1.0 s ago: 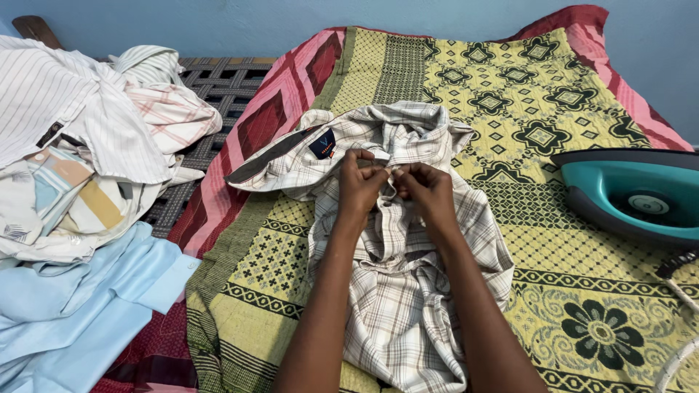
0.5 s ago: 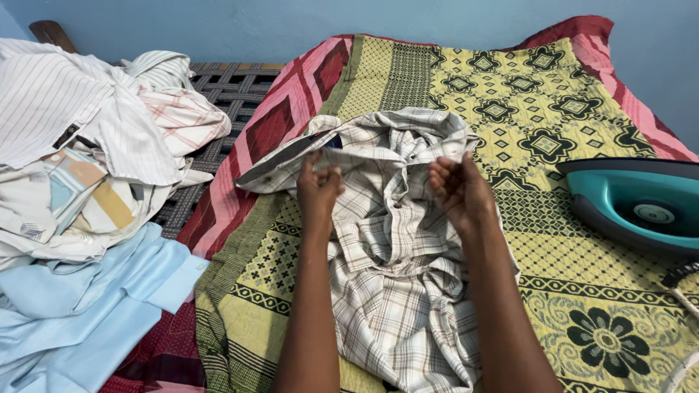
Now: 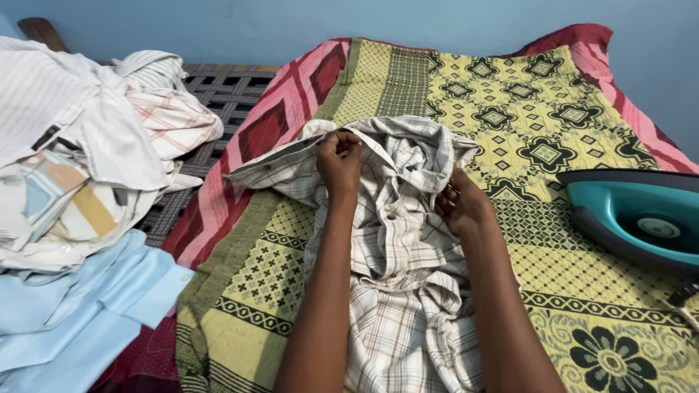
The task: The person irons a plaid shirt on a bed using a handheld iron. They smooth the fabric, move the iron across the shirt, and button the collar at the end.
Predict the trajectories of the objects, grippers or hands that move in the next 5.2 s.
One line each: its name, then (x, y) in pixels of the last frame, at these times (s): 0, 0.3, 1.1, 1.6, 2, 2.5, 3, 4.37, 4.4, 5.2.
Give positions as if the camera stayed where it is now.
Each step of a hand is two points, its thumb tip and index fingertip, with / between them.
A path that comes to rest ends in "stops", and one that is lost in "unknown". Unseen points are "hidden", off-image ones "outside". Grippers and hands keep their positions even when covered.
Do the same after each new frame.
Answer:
left hand: (359, 144)/(355, 138) (363, 143)/(360, 141) (361, 139)/(349, 136) (416, 157)/(416, 151) (421, 154)/(419, 152) (420, 145)/(421, 146) (431, 161)/(426, 164) (423, 154)/(422, 154) (422, 153)/(423, 154) (415, 159)/(418, 153)
right hand: (456, 165)/(451, 183) (440, 159)/(445, 161) (419, 168)/(436, 148) (431, 157)/(446, 150) (433, 156)/(440, 148) (435, 158)/(432, 153) (432, 165)/(435, 162) (425, 165)/(445, 153) (425, 165)/(445, 153) (428, 161)/(430, 157)

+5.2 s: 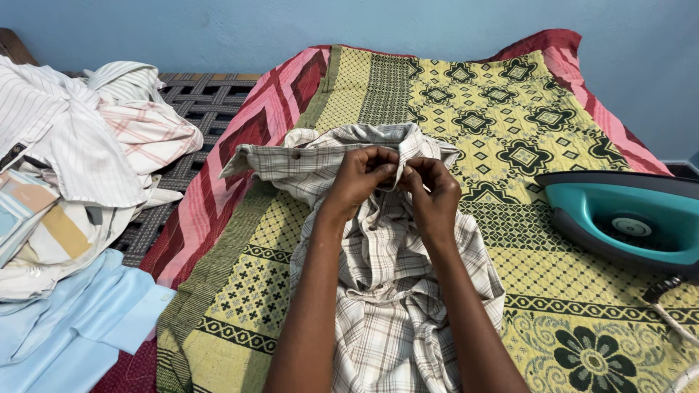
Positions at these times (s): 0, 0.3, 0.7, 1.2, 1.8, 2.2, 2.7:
left hand: (395, 167)/(398, 161) (395, 164)/(398, 160) (404, 163)/(405, 157) (404, 162)/(385, 150) (401, 164)/(389, 156) (385, 195)/(381, 190) (276, 171)/(246, 157)
right hand: (408, 169)/(409, 164) (410, 170)/(411, 167) (414, 172)/(417, 165) (410, 174)/(413, 166) (413, 173)/(414, 166) (430, 170)/(411, 181) (460, 152)/(445, 158)

